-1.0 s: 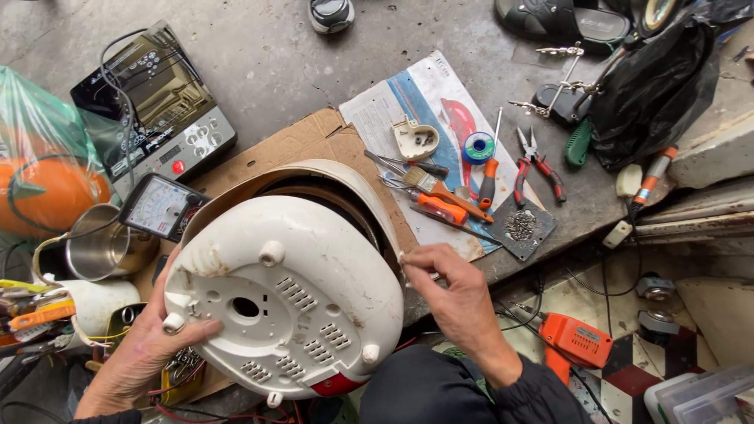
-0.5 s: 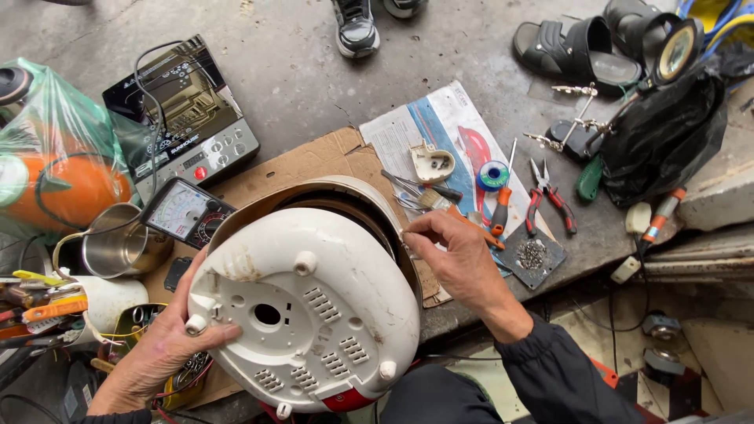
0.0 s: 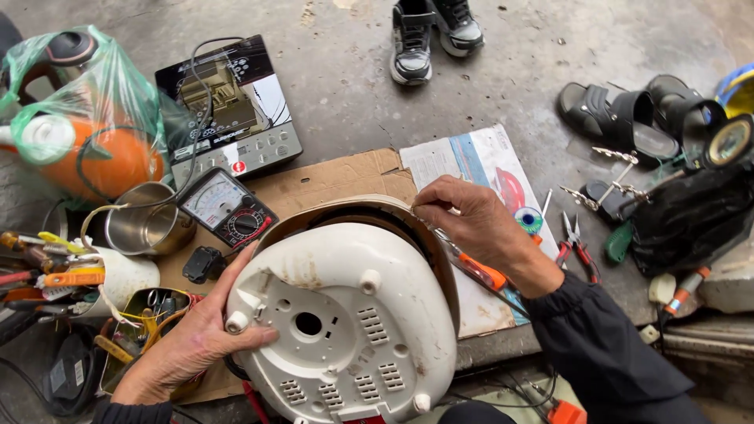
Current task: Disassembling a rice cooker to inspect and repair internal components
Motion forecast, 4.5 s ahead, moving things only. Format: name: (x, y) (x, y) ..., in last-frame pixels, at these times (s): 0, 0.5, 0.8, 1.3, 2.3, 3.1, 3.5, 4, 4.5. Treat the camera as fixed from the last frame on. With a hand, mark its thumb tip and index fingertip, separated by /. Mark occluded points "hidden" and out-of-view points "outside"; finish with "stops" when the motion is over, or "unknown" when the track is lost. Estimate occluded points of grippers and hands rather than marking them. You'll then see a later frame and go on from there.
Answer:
white rice cooker: (342, 312) (337, 313) (340, 311) (346, 311) (359, 310) (350, 309) (357, 312) (353, 315) (341, 316)
small white tissue wad: (417, 213) (399, 211) (388, 209) (368, 207) (406, 213) (406, 213) (462, 239) (379, 211) (303, 219)
left hand: (275, 333)/(260, 242) (270, 335)/(257, 241) (273, 333)/(261, 240) (277, 324)/(274, 239) (291, 315)/(295, 230) (285, 313)/(297, 228) (288, 316)/(296, 231) (285, 318)/(292, 231) (277, 314)/(285, 227)
right hand: (419, 212)/(416, 217) (380, 200)/(380, 203) (350, 197)/(353, 205) (366, 204)/(356, 211) (399, 206)/(400, 213) (401, 208)/(404, 215) (462, 238)/(456, 240) (377, 206)/(374, 210) (298, 212)/(305, 220)

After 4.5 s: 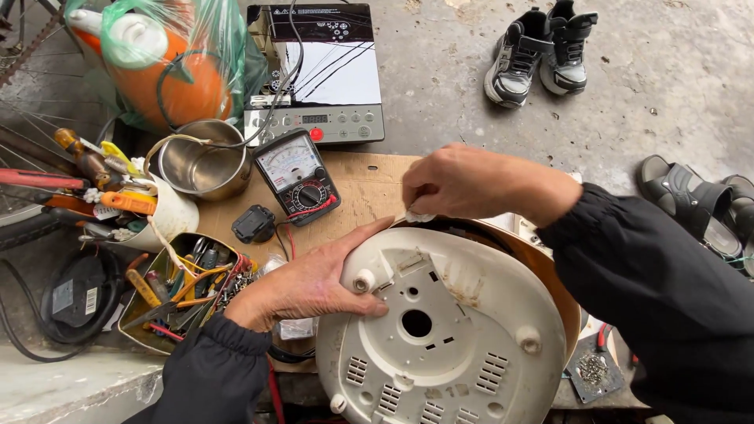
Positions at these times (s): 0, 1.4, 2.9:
white rice cooker: (445, 330) (435, 343) (446, 377)
small white tissue wad: (418, 216) (552, 332) outside
left hand: (382, 310)/(393, 218) (384, 353)/(353, 253) (362, 379)/(353, 294)
right hand: (417, 207)/(418, 217) (560, 334)/(556, 324) outside/(567, 412)

